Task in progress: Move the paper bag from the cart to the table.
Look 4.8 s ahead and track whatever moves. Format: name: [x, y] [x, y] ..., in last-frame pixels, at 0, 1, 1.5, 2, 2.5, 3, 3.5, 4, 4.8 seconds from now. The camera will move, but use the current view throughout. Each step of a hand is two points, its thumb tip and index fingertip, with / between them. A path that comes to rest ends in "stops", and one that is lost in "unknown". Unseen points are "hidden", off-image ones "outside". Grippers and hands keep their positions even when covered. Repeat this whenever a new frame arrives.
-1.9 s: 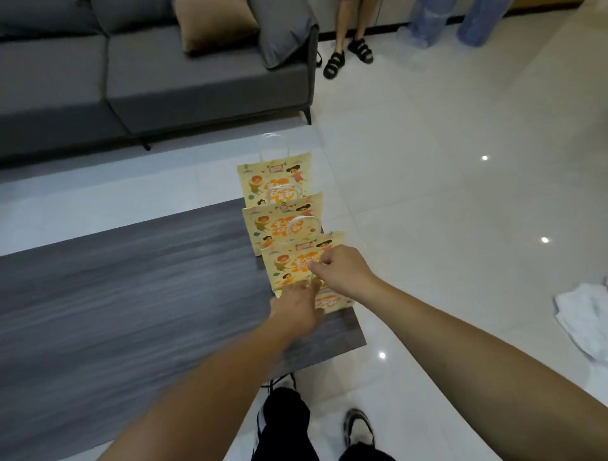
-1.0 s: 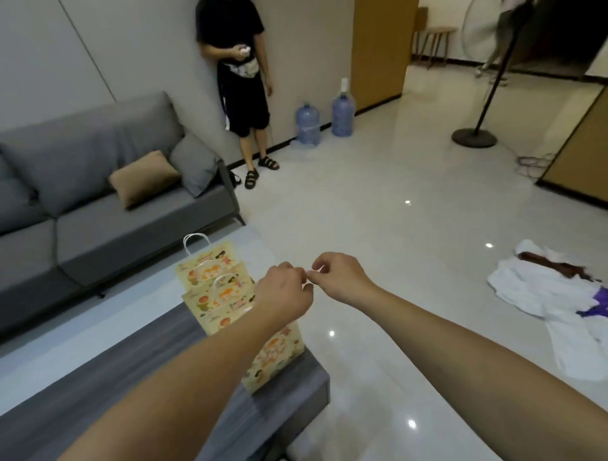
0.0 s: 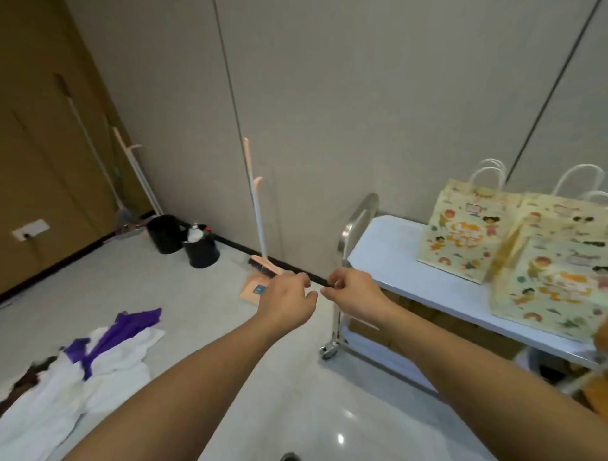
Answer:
yellow cartoon-print paper bag: [464, 233] [464, 233] [464, 233] [464, 228] [465, 219] [526, 296] outside hidden hidden
left hand: [314, 288]/[309, 283] [453, 199]/[449, 192] [493, 180]/[495, 164] [501, 168]/[496, 172] [521, 136]/[516, 145] outside unknown
right hand: [321, 288]/[327, 286] [472, 209]/[481, 211] [494, 211]/[507, 196] [489, 206]/[505, 199] [517, 195]/[521, 192] [603, 321]/outside unknown

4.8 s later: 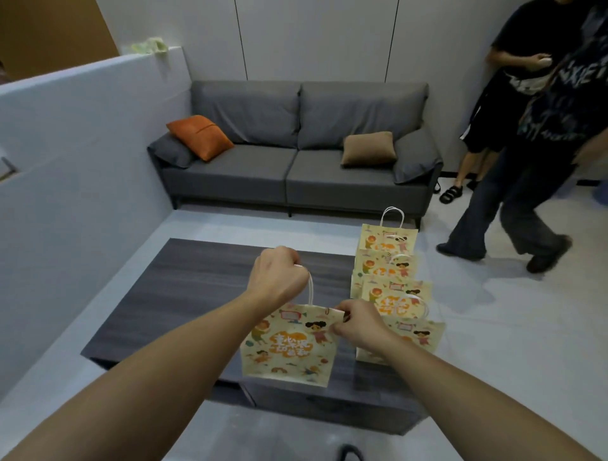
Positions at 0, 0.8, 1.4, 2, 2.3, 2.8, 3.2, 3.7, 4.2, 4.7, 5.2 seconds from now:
yellow cartoon-print paper bag: [292, 344] [312, 252] [327, 226] [333, 231] [329, 227] [328, 220] [326, 216] [327, 223] [330, 226] [329, 224] hidden
left hand: [293, 273]/[299, 280] [312, 201]/[317, 206] [326, 188]/[331, 192] [332, 207]/[333, 206] [322, 200]/[331, 200] [319, 196]/[331, 195] [319, 197]/[330, 195] [321, 198]/[332, 198] [326, 202]/[337, 201] [340, 196]/[346, 192] [425, 192]/[433, 186]
right hand: [330, 328]/[331, 322] [340, 238]/[338, 237] [342, 219]/[352, 210] [344, 236]/[350, 227] [350, 231]/[358, 223] [347, 233]/[357, 226] [339, 227]/[355, 217] [340, 228]/[351, 224] [344, 227]/[357, 224] [350, 220]/[363, 216] [422, 216]/[444, 205]

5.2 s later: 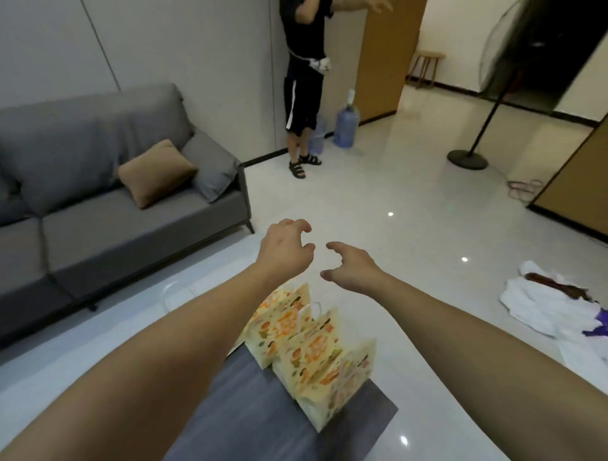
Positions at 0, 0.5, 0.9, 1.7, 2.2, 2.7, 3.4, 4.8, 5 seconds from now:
left hand: [310, 242]/[308, 228] outside unknown
right hand: [322, 270]/[328, 241] outside unknown

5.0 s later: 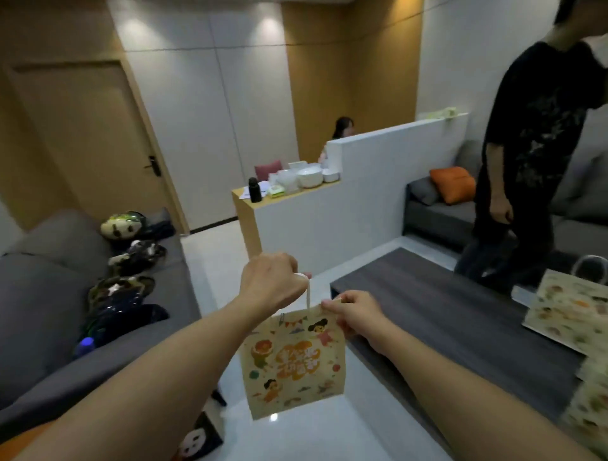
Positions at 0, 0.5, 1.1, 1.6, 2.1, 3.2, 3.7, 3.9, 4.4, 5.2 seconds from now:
yellow cartoon-print paper bag: [295, 361] [410, 318] [457, 297] [537, 282] [581, 288] [554, 277] hidden hidden hidden hidden
left hand: [306, 268]/[287, 287] [436, 262]/[417, 271] [501, 262]/[481, 260] [562, 265]/[548, 266] [581, 280]/[576, 275] outside outside outside outside unknown
right hand: [322, 300]/[332, 311] [446, 293]/[452, 306] [505, 295]/[510, 309] [566, 289]/[566, 299] [591, 301]/[597, 308] outside outside outside outside outside

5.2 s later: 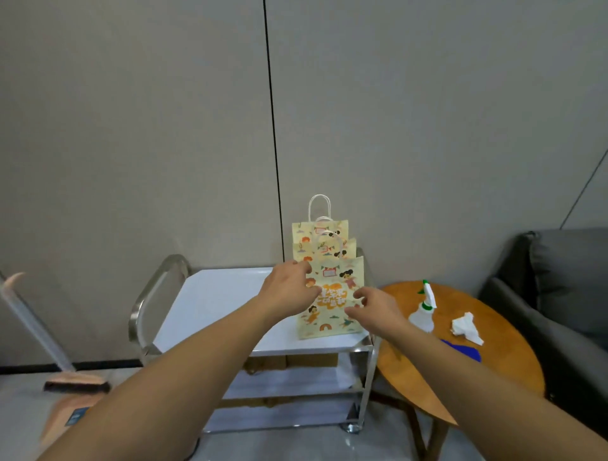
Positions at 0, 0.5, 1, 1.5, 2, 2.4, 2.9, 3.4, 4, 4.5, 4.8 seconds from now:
yellow cartoon-print paper bag: [331, 298] [331, 298] [331, 298] [331, 298] [331, 298] [331, 299] [265, 353] outside hidden hidden hidden
left hand: [322, 284]/[310, 266] [323, 274]/[309, 252] [326, 285]/[318, 262] [333, 283]/[326, 253] [333, 260]/[326, 254] [330, 239]/[328, 235] [254, 288]/[262, 278] unknown
right hand: [344, 306]/[354, 291] [351, 272]/[357, 254] [348, 269]/[350, 250] [349, 271]/[351, 249] [351, 266]/[349, 251] [352, 267]/[354, 256] [285, 305]/[278, 287] outside unknown

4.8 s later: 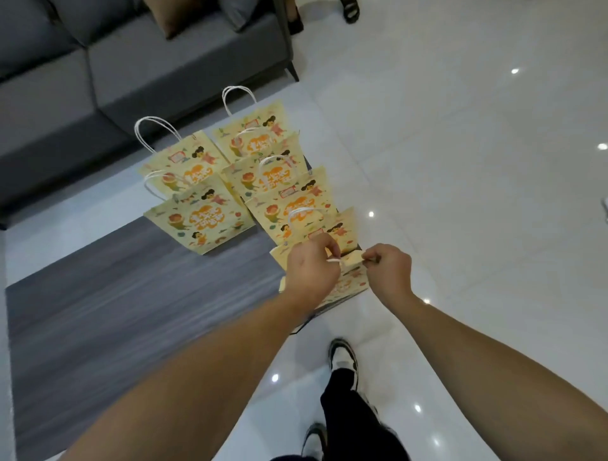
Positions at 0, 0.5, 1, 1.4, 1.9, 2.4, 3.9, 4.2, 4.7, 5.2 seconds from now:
yellow cartoon-print paper bag: [340, 283] [330, 285] [326, 290] [326, 290] hidden hidden hidden hidden hidden hidden
left hand: [327, 265]/[340, 258] [321, 260]/[330, 248] [326, 262]/[333, 243] [413, 284]/[420, 261] unknown
right hand: [373, 266]/[365, 260] [360, 259]/[355, 246] [379, 270]/[382, 249] [454, 339]/[477, 317] outside unknown

